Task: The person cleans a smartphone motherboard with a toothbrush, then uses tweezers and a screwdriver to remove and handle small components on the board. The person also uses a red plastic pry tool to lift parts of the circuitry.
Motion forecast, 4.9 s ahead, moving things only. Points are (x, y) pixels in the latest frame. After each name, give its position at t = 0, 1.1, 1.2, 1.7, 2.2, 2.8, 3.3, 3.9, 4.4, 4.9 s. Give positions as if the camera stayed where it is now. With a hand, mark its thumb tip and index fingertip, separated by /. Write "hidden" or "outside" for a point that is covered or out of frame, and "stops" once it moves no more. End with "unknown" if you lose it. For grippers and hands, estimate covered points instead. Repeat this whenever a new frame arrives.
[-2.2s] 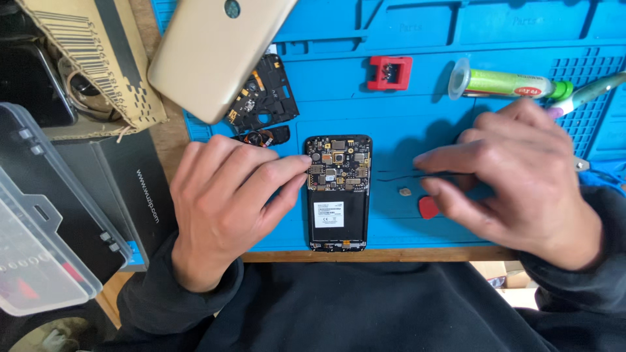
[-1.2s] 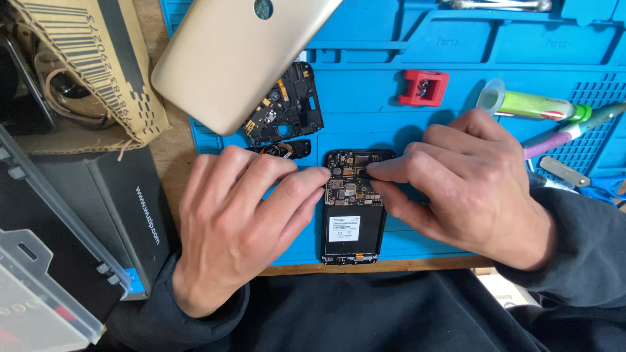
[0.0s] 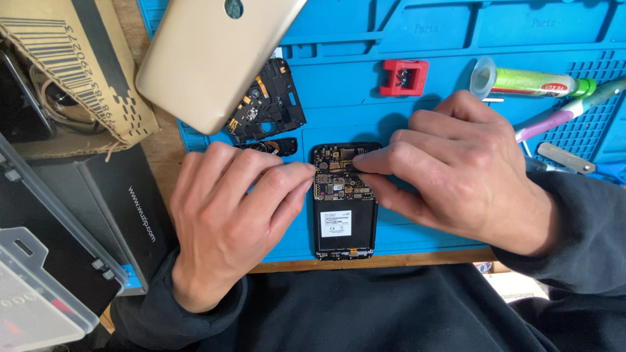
black curved tweezers: (366, 171) (401, 190) (400, 190) (382, 181) (370, 182) (371, 186) (441, 172) (437, 166) (431, 171) (431, 169)
left hand: (313, 166)/(306, 172) (315, 175)/(308, 174) (315, 176)/(308, 173) (316, 175)/(307, 174) (319, 179)/(310, 176) (322, 190)/(315, 195) (316, 156)/(310, 162) (318, 166)/(315, 168) (295, 156)/(315, 167) (297, 156)/(316, 164)
right hand: (357, 179)/(369, 159) (376, 188)/(408, 182) (376, 188)/(408, 182) (372, 183)/(402, 179) (366, 188)/(382, 173) (366, 192)/(379, 177) (449, 188)/(456, 160) (443, 179)/(455, 156) (429, 179)/(443, 160) (434, 187)/(444, 152)

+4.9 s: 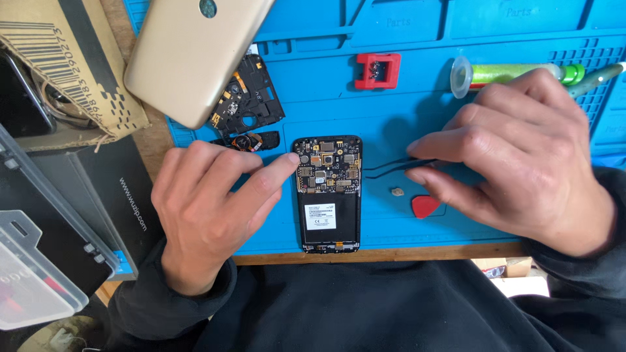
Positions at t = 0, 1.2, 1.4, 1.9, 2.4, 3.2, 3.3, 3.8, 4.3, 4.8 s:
black curved tweezers: (413, 163) (416, 197) stops
red and black screwdriver: hidden (492, 169) (495, 166) (534, 179) (552, 143) (432, 105) (425, 110) (420, 117) (416, 140) (425, 177)
purple, white and green toothbrush: (581, 87) (581, 87) (581, 87) (535, 136) (491, 101) stops
left hand: (279, 150)/(295, 157) (281, 170)/(282, 167) (281, 175)/(283, 169) (284, 180)/(284, 167) (284, 184)/(287, 168) (286, 172)/(289, 159) (284, 172)/(290, 156) (289, 165)/(294, 157) (303, 200)/(280, 169) (290, 203)/(281, 196)
right hand: (411, 180)/(421, 145) (474, 183)/(520, 165) (484, 166)/(515, 166) (537, 196)/(539, 148) (576, 133)/outside (452, 95)/(520, 53) (437, 107)/(499, 69) (414, 120)/(484, 77) (428, 139)/(484, 106) (440, 195)/(496, 158)

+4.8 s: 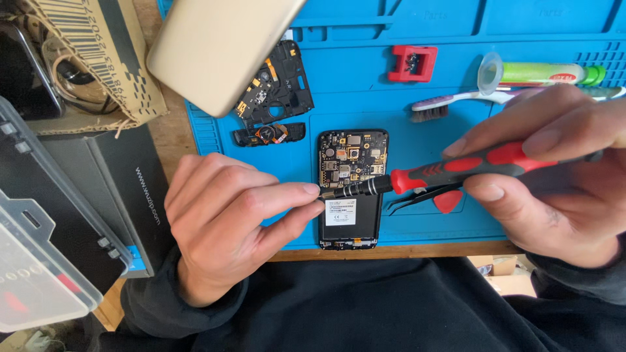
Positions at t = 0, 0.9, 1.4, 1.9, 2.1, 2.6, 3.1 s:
red and black screwdriver: (460, 169) (462, 204) (459, 212) (447, 179) (439, 179) (429, 178) (429, 177)
left hand: (321, 194)/(310, 187) (313, 204)/(308, 199) (329, 201)/(315, 182) (313, 171)/(307, 164) (313, 171)/(310, 165) (301, 159)/(307, 168) (300, 160)/(305, 169)
right hand: (473, 188)/(539, 150) (480, 238)/(532, 225) (468, 249)/(516, 229) (476, 213)/(509, 197) (462, 217)/(480, 212) (460, 211)/(485, 210) (459, 217)/(484, 216)

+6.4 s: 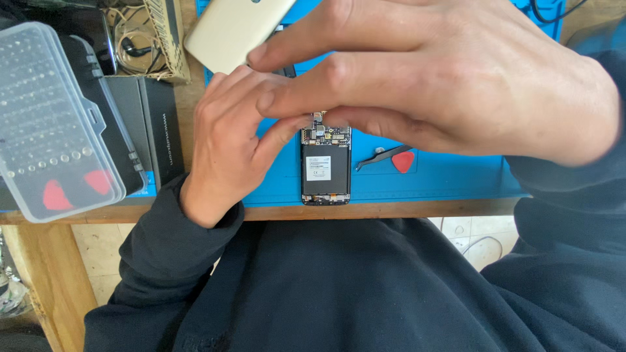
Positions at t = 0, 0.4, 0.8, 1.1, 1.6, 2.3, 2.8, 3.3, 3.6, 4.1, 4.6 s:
red and black screwdriver: hidden (309, 111) (311, 102) (306, 103) (313, 91) (300, 101) (310, 101) (322, 105) (314, 101) (302, 104) (305, 107)
left hand: (308, 113)/(294, 99) (298, 121)/(305, 110) (274, 102)/(259, 93) (263, 101)/(241, 87) (260, 108)/(237, 92) (266, 113)/(249, 99) (272, 113)/(257, 98) (273, 111)/(260, 98) (273, 110)/(260, 96) (272, 109)/(262, 97) (299, 129)/(298, 124)
right hand: (426, 106)/(369, 100) (300, 123)/(315, 113) (302, 117)/(321, 114) (300, 116)/(317, 110) (313, 115)/(323, 77) (308, 101)/(275, 81) (307, 124)/(296, 96) (329, 123)/(333, 110) (314, 123)/(319, 98) (309, 102)/(284, 99) (307, 115)/(317, 112)

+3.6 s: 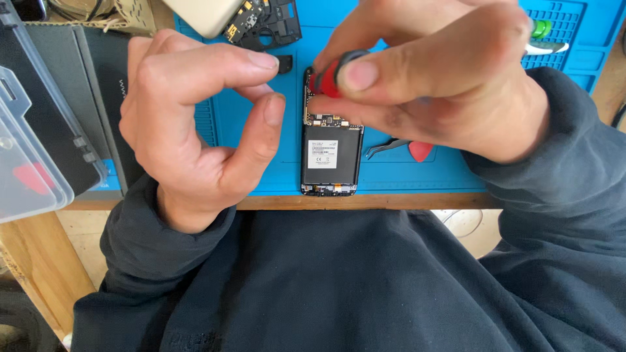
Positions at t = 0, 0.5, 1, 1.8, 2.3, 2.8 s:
red and black screwdriver: (333, 78) (315, 82) (318, 85) (320, 67) (355, 38) outside
left hand: (272, 88)/(254, 66) (270, 86)/(256, 68) (309, 118)/(308, 111) (273, 98)/(269, 91) (299, 92)/(294, 93) (312, 110)/(308, 96)
right hand: (328, 108)/(342, 76) (329, 84)/(287, 70) (320, 97)/(334, 93) (307, 97)/(339, 75) (331, 77)/(399, 3) (617, 103)/outside

